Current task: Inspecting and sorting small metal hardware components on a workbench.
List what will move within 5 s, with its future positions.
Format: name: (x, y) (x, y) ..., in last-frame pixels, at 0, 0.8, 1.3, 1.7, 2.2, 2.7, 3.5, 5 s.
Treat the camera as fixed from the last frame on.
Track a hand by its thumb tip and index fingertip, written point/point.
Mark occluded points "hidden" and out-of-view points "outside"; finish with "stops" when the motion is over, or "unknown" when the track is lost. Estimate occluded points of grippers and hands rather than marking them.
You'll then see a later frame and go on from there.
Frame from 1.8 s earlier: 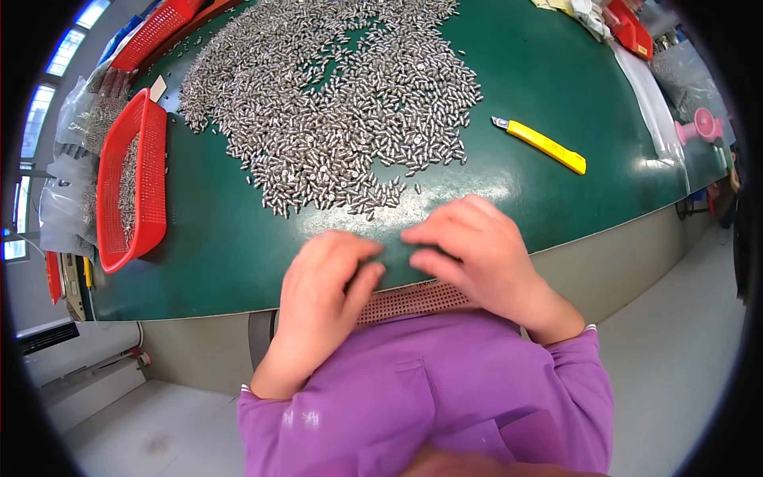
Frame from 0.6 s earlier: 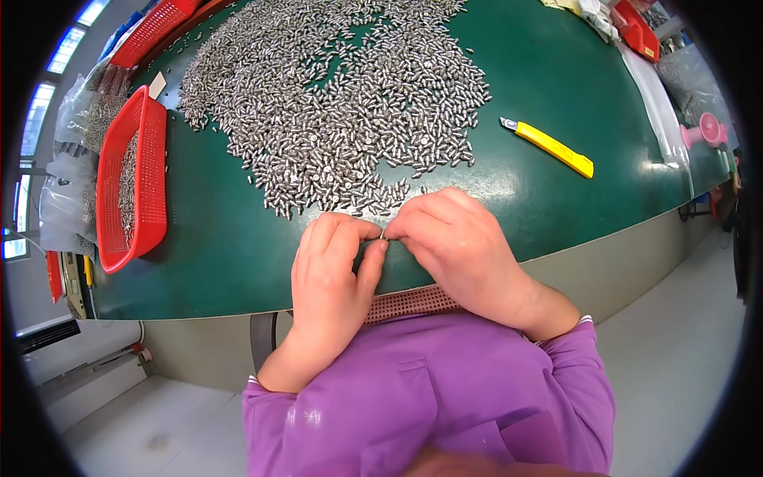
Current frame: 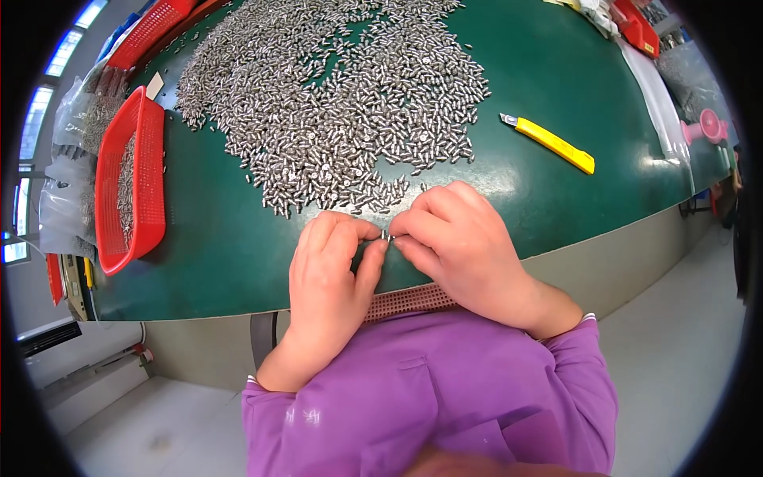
small bunch of silver metal pins: hidden hidden hidden hidden hidden hidden (386, 210) (386, 231)
left hand: (377, 246)/(369, 239) (377, 246)/(372, 234) (375, 248)/(370, 238) (380, 251)/(377, 244) (379, 256)/(370, 224) (379, 259)/(372, 211) (375, 220)/(372, 207) (367, 237)/(369, 232)
right hand: (410, 242)/(406, 230) (402, 247)/(397, 227) (401, 244)/(400, 232) (403, 247)/(408, 240) (403, 251)/(410, 236) (405, 257)/(408, 241) (409, 215)/(409, 207) (406, 234)/(404, 225)

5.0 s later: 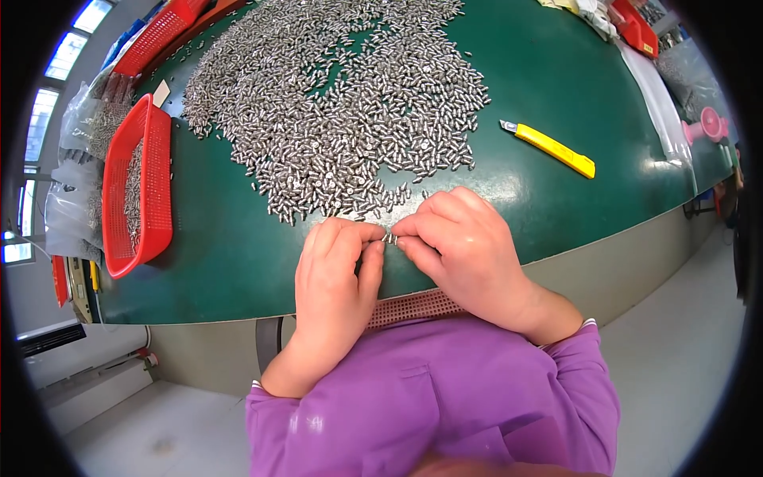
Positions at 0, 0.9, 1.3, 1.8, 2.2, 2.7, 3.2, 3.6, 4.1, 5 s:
small bunch of silver metal pins: (390, 237) (389, 247) (390, 248) (393, 246) (395, 247) (406, 272) hidden hidden hidden hidden
small bunch of silver metal pins: hidden hidden hidden hidden hidden hidden hidden (391, 226) (396, 231) (402, 249)
left hand: (370, 244)/(372, 239) (379, 259)/(374, 247) (380, 257)/(377, 247) (381, 258)/(378, 248) (383, 257)/(380, 246) (394, 278)/(390, 272) (364, 234)/(359, 191) (382, 241)/(378, 184) (384, 247)/(384, 188) (384, 257)/(396, 202)
right hand: (409, 241)/(407, 232) (406, 251)/(405, 242) (411, 242)/(413, 233) (410, 249)/(406, 234) (413, 249)/(411, 237) (419, 269)/(413, 259) (435, 209)/(429, 187) (414, 228)/(400, 213) (416, 233)/(416, 225) (424, 246)/(418, 241)

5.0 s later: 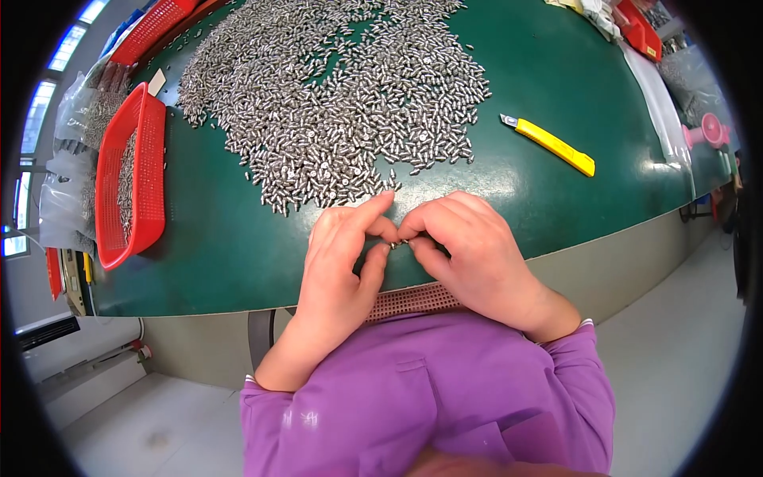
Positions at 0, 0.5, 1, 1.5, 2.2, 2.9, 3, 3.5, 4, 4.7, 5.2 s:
small bunch of silver metal pins: hidden hidden hidden hidden hidden (385, 202) (385, 210) (384, 224) (386, 233) (388, 242) (383, 245)
left hand: (379, 250)/(392, 193) (380, 259)/(368, 193) (379, 255)/(362, 191) (378, 258)/(364, 194) (379, 262)/(360, 188) (373, 226)/(370, 167) (375, 225)/(371, 165) (373, 237)/(351, 164) (379, 242)/(361, 173) (376, 249)/(361, 184) (374, 255)/(368, 185)
right hand: (420, 239)/(414, 234) (412, 249)/(406, 234) (407, 247)/(407, 232) (405, 250)/(408, 240) (406, 257)/(405, 240) (409, 214)/(404, 200) (406, 218)/(401, 204) (409, 232)/(406, 215) (408, 238)/(406, 226) (402, 246)/(408, 238) (403, 246)/(407, 238)

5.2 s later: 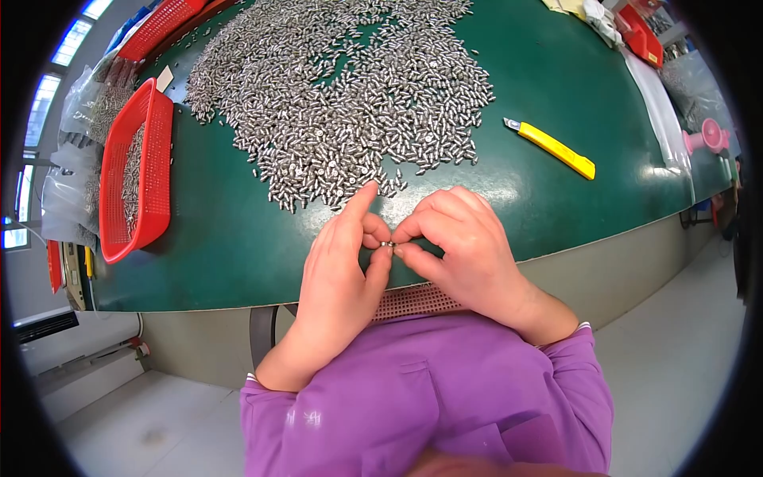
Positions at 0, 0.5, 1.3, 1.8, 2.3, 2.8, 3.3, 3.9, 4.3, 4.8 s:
small bunch of silver metal pins: (387, 243) (388, 246) (394, 262) hidden hidden hidden hidden hidden hidden hidden
small bunch of silver metal pins: hidden hidden hidden (390, 189) (390, 226) (391, 235) (399, 240) (391, 232) stops
left hand: (378, 253)/(374, 185) (377, 257)/(375, 188) (384, 274)/(388, 205) (382, 225)/(375, 161) (381, 244)/(379, 179) (385, 246)/(383, 183) (389, 246)/(394, 189) (376, 241)/(368, 181) stops
right hand: (406, 245)/(411, 237) (406, 248)/(411, 240) (416, 263)/(413, 253) (413, 208)/(404, 182) (417, 235)/(415, 223) (416, 242)/(413, 230) (417, 250)/(432, 241) (414, 245)/(425, 233) (409, 247)/(417, 235) (406, 240)/(415, 235)

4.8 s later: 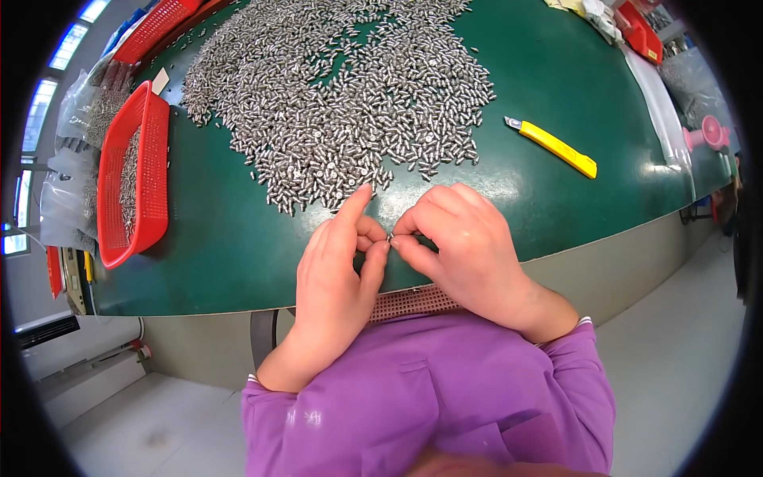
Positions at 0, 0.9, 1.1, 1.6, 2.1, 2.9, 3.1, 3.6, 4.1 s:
small bunch of silver metal pins: (390, 237) (390, 248) (398, 272) hidden hidden hidden hidden hidden hidden
left hand: (378, 248)/(369, 187) (378, 255)/(375, 200) (381, 277)/(394, 222) (369, 218)/(365, 158) (380, 241)/(379, 182) (382, 241)/(389, 184) (381, 247)/(379, 188) (381, 259)/(369, 188) (382, 249)/(375, 184)
right hand: (406, 242)/(416, 236) (409, 251)/(414, 247) (417, 271)/(422, 263) (434, 193)/(432, 180) (419, 228)/(413, 219) (419, 245)/(417, 237) (420, 245)/(411, 234) (414, 245)/(407, 235) (412, 244)/(415, 237)

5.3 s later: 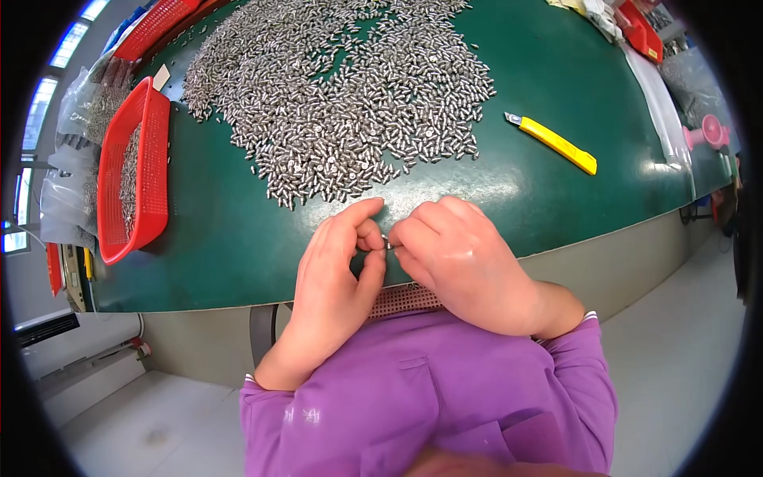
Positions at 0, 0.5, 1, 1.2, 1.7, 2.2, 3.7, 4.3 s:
small bunch of silver metal pins: (387, 242) (394, 243) (394, 243) (394, 243) (394, 243) (394, 243) (395, 241) (414, 291)
left hand: (371, 254)/(377, 204) (371, 254)/(370, 190) (361, 215)/(357, 156) (364, 216)/(361, 156) (363, 225)/(366, 167) (369, 227)/(360, 164) (377, 261)/(373, 181) (395, 298)/(408, 226)
right hand: (412, 252)/(406, 242) (434, 224)/(424, 206) (424, 196)/(407, 175) (418, 191)/(409, 177) (418, 193)/(416, 188) (414, 208)/(421, 200) (418, 255)/(414, 235) (430, 295)/(426, 277)

